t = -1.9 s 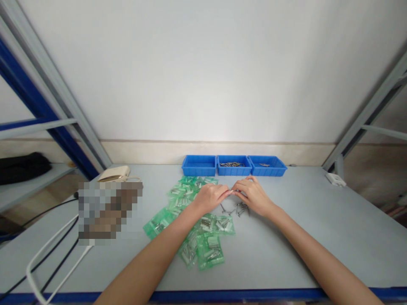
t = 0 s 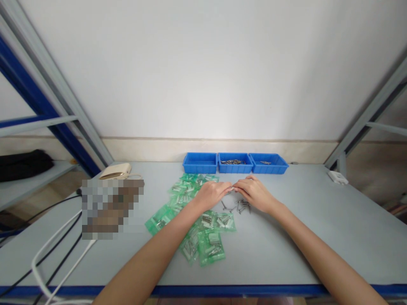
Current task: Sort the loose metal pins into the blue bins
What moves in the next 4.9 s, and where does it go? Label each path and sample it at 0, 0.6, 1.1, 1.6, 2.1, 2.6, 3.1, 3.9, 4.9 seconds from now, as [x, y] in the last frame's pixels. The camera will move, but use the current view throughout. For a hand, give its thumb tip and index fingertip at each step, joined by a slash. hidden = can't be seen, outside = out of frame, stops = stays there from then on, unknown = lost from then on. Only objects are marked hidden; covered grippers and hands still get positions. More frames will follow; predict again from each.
small metal pin: [233, 188] [233, 189] [242, 179] hidden hidden hidden hidden hidden hidden
left hand: [232, 189]/[230, 188] [230, 188]/[228, 190] [230, 187]/[224, 191] [229, 193]/[225, 188] [228, 194]/[224, 194] [229, 195]/[228, 195] [230, 186]/[229, 188] stops
right hand: [234, 189]/[232, 192] [235, 190]/[233, 192] [242, 177]/[241, 178] [259, 168]/[256, 166] [229, 196]/[229, 194] [233, 191]/[233, 192] [234, 187]/[232, 187] [234, 188]/[229, 190] [231, 187]/[230, 190]

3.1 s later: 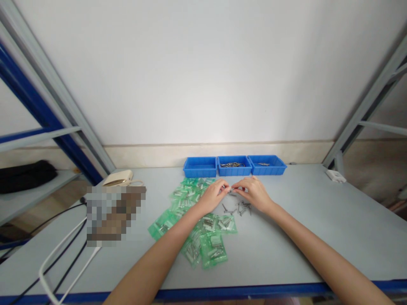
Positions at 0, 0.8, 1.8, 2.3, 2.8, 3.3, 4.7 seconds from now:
right hand: [234, 190]/[232, 189] [233, 190]/[229, 192] [231, 190]/[230, 192] [231, 192]/[230, 193] [232, 191]/[232, 194] [233, 190]/[235, 196] [250, 173]/[249, 172]

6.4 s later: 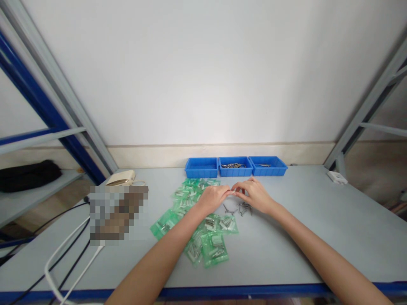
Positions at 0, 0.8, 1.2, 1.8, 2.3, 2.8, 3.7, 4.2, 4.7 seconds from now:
right hand: [233, 193]/[233, 193] [234, 195]/[233, 195] [235, 194]/[234, 193] [232, 195]/[234, 196] [235, 191]/[234, 195] [235, 191]/[235, 196] [236, 188]/[236, 192] [270, 164]/[271, 163] [241, 203]/[240, 202]

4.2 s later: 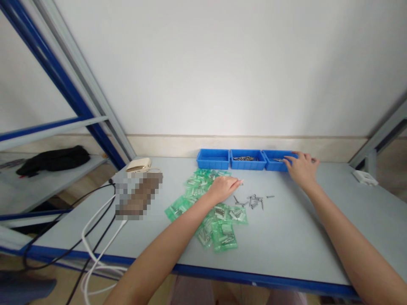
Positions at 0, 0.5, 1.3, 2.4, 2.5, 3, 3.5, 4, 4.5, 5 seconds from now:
small metal pin: hidden [249, 197] [245, 184] stops
left hand: [241, 182]/[234, 190] [241, 181]/[234, 189] [241, 184]/[239, 184] stops
right hand: [286, 158]/[286, 157] [252, 196]/[250, 195] [246, 186]/[245, 185] [247, 185]/[246, 186] [246, 186]/[246, 185] [245, 185]/[245, 186] [247, 184]/[245, 186] [245, 188]/[246, 188] [247, 186]/[245, 188] [246, 187]/[248, 191]

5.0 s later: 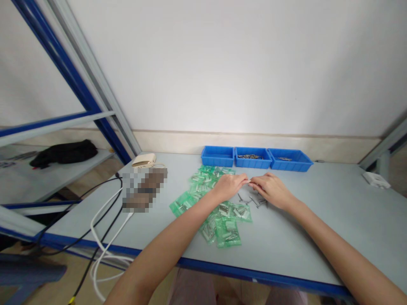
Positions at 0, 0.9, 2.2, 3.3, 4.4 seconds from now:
smartphone with white cable: [146, 190] [146, 190] [145, 190] [148, 189] [146, 212]
small metal pin: [249, 181] [252, 180] [272, 196] [274, 191] [258, 176]
left hand: [247, 182]/[245, 181] [247, 178]/[244, 189] [138, 204]/[138, 194] [154, 197]/[137, 183] [258, 184]/[261, 177]
right hand: [251, 185]/[253, 189] [253, 182]/[252, 184] [274, 198]/[271, 193] [274, 192]/[276, 194] [256, 178]/[258, 173]

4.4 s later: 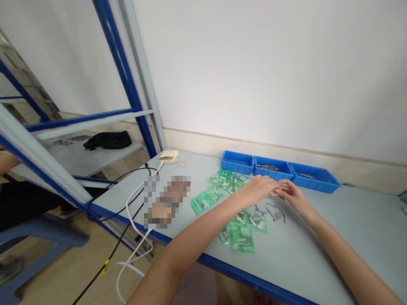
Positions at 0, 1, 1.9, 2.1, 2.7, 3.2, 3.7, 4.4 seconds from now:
small metal pin: [279, 187] [273, 193] stops
left hand: [278, 195]/[281, 189] [273, 196]/[274, 194] [274, 192]/[270, 196] [274, 191]/[272, 194] [274, 190]/[271, 195] [275, 190]/[269, 196] [275, 190]/[272, 192] [275, 192]/[272, 196]
right hand: [277, 189]/[278, 185] [278, 192]/[276, 196] [275, 195]/[274, 195] [277, 195]/[274, 194] [277, 196]/[273, 195] [274, 196]/[273, 197] [277, 191]/[277, 203] [275, 194]/[273, 200]

